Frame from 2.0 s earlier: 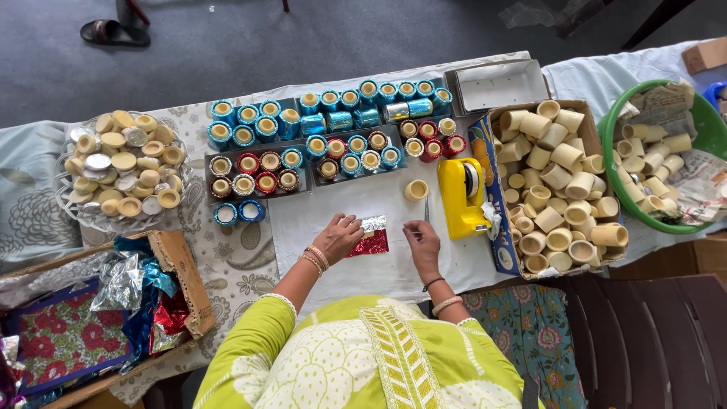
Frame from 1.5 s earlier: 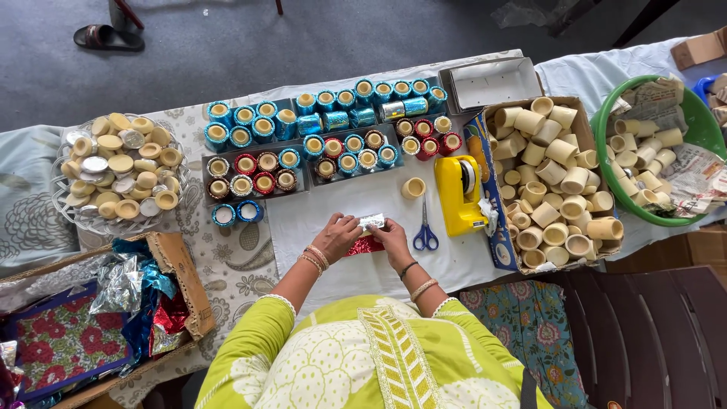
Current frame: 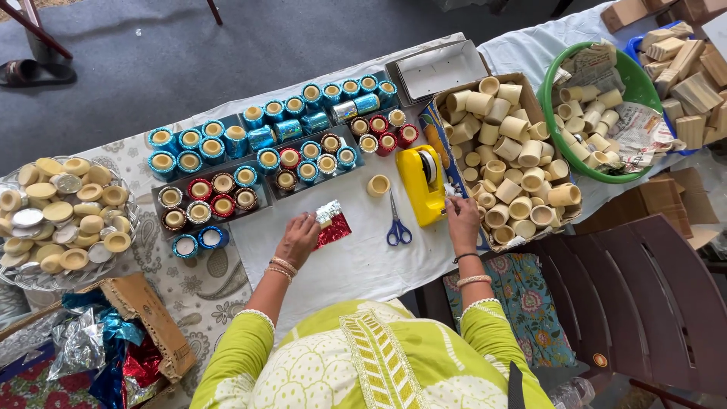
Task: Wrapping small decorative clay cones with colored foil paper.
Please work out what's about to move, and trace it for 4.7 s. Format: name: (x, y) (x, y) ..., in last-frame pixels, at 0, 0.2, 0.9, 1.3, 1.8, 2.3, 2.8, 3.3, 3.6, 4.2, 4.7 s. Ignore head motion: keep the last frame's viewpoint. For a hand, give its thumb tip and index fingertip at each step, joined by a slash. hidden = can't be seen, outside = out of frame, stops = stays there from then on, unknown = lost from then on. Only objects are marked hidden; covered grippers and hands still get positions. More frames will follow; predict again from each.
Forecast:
right hand: (447, 200)/(448, 197) (444, 202)/(447, 200) (451, 209)/(456, 206) (450, 215)/(455, 214) (442, 223)/(442, 222) (346, 222)/(345, 221) (322, 218)/(322, 216) (323, 216)/(324, 215) (321, 216)/(322, 214) (321, 217)/(332, 208) (329, 243)/(329, 224)

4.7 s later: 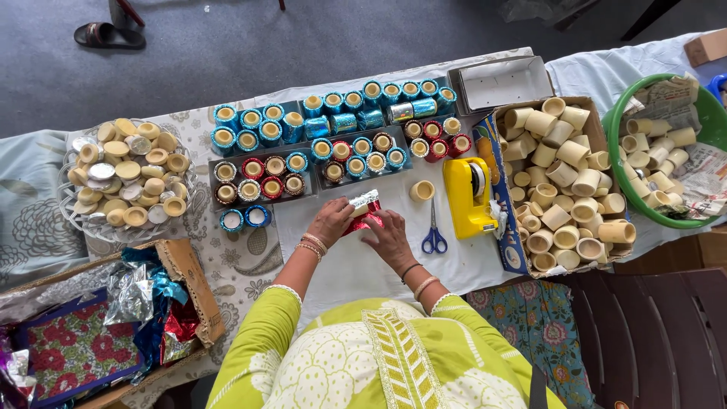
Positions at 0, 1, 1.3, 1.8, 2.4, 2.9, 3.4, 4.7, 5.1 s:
right hand: (364, 237)/(368, 219) (359, 231)/(363, 215) (365, 237)/(360, 227) (360, 216)/(360, 210) (359, 209)/(359, 200) (364, 210)/(360, 205) (373, 205)/(372, 199) (360, 209)/(361, 204) (374, 203)/(372, 200)

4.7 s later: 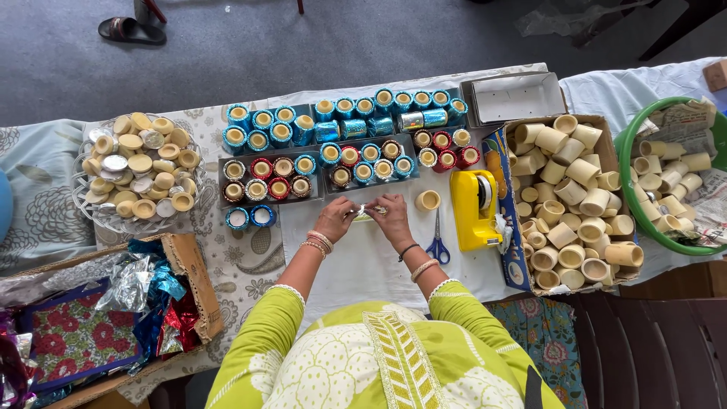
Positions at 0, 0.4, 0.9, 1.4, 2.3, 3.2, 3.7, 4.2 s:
right hand: (366, 211)/(368, 206) (381, 206)/(379, 203) (512, 241)/(513, 237) (488, 229)/(496, 228) (492, 241)/(497, 241) (431, 257)/(434, 255) (360, 214)/(362, 215) (359, 211)/(360, 211)

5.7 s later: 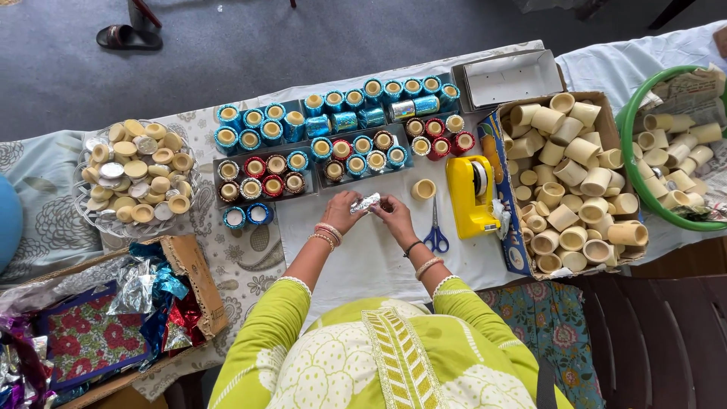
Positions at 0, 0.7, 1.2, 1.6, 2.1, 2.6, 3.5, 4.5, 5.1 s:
red and silver foil sheet: (366, 203) (373, 202) (373, 203) (372, 203) (361, 220) (360, 221) (360, 222) (361, 220) (361, 215)
right hand: (372, 207)/(375, 202) (370, 204)/(372, 204) (394, 209)/(394, 207) (409, 231)/(406, 228) (484, 214)/(484, 209) (495, 220)/(496, 215) (492, 230)/(498, 231) (409, 223)/(406, 223) (382, 200)/(381, 201)

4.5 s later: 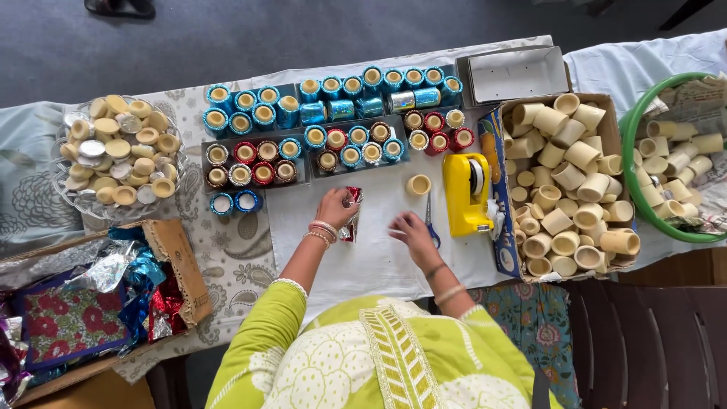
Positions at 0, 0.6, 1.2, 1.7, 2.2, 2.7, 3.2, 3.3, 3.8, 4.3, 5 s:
right hand: (398, 219)/(396, 220) (372, 195)/(372, 195) (350, 210)/(353, 206) (350, 209)/(359, 192) (351, 206)/(361, 197) (352, 205)/(358, 195) (352, 198)/(356, 193) (350, 201)/(352, 192) (358, 202)/(364, 193) (352, 208)/(357, 195) (357, 204)/(355, 191)

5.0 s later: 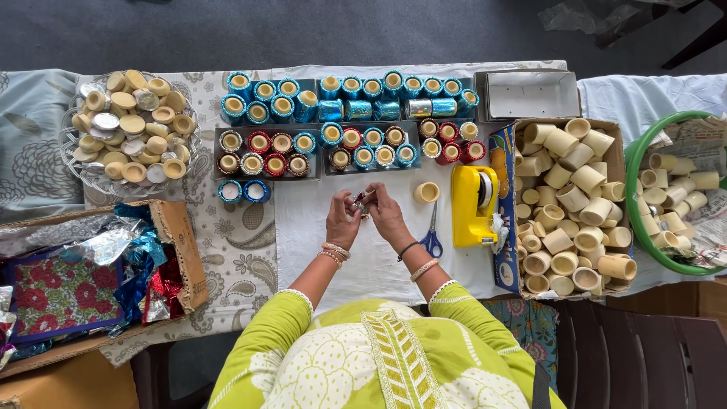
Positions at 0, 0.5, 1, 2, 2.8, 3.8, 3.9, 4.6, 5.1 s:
left hand: (359, 210)/(351, 192) (359, 208)/(350, 190) (358, 215)/(362, 198) (356, 217)/(364, 205) (356, 217)/(365, 203) (346, 210)/(367, 198) (346, 210)/(366, 198) (357, 214)/(370, 203) (360, 216)/(369, 206)
right hand: (370, 203)/(369, 190) (374, 203)/(373, 190) (376, 199)/(372, 188) (366, 201)/(362, 190) (370, 213)/(366, 202) (374, 207)/(370, 194) (373, 208)/(369, 196) (373, 219)/(372, 204) (378, 218)/(377, 208)

